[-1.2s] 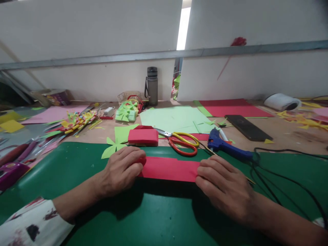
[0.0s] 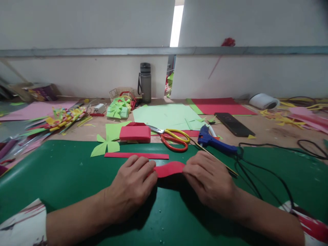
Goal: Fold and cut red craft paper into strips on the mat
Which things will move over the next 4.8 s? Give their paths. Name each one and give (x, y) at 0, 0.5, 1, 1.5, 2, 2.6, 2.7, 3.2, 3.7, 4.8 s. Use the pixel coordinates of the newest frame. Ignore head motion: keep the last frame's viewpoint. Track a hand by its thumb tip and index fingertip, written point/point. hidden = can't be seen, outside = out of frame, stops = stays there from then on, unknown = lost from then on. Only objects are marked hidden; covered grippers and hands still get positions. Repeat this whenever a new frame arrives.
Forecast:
wide red paper strip: (167, 169) (164, 181) (164, 176) (163, 173) stops
left hand: (153, 178)/(156, 177) (148, 165)/(150, 168) (140, 173)/(141, 182) (145, 173)/(148, 182) (142, 170)/(145, 179) (147, 172)/(144, 181) (148, 171)/(144, 180) (147, 172)/(145, 181) (150, 168)/(144, 178) (146, 167)/(142, 177)
right hand: (190, 171)/(185, 179) (182, 166)/(178, 166) (190, 177)/(186, 187) (180, 184)/(181, 184) (174, 185)/(177, 178) (184, 172)/(187, 182) (184, 170)/(188, 182) stops

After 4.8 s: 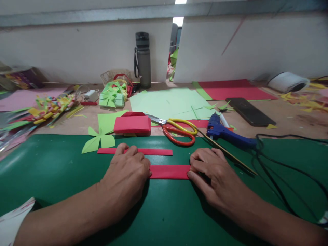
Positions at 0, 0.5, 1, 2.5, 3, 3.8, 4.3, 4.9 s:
left hand: (145, 166)/(141, 177) (145, 165)/(140, 174) (143, 166)/(141, 174) (150, 180)/(168, 180) (149, 178)/(170, 180) (150, 178)/(166, 179) (135, 179)/(149, 178) (153, 177)/(152, 181)
right hand: (192, 169)/(197, 181) (191, 170)/(197, 180) (193, 170)/(199, 181) (205, 190)/(190, 182) (222, 193)/(203, 182) (198, 185)/(181, 181) (201, 181)/(180, 180) (167, 180)/(171, 185)

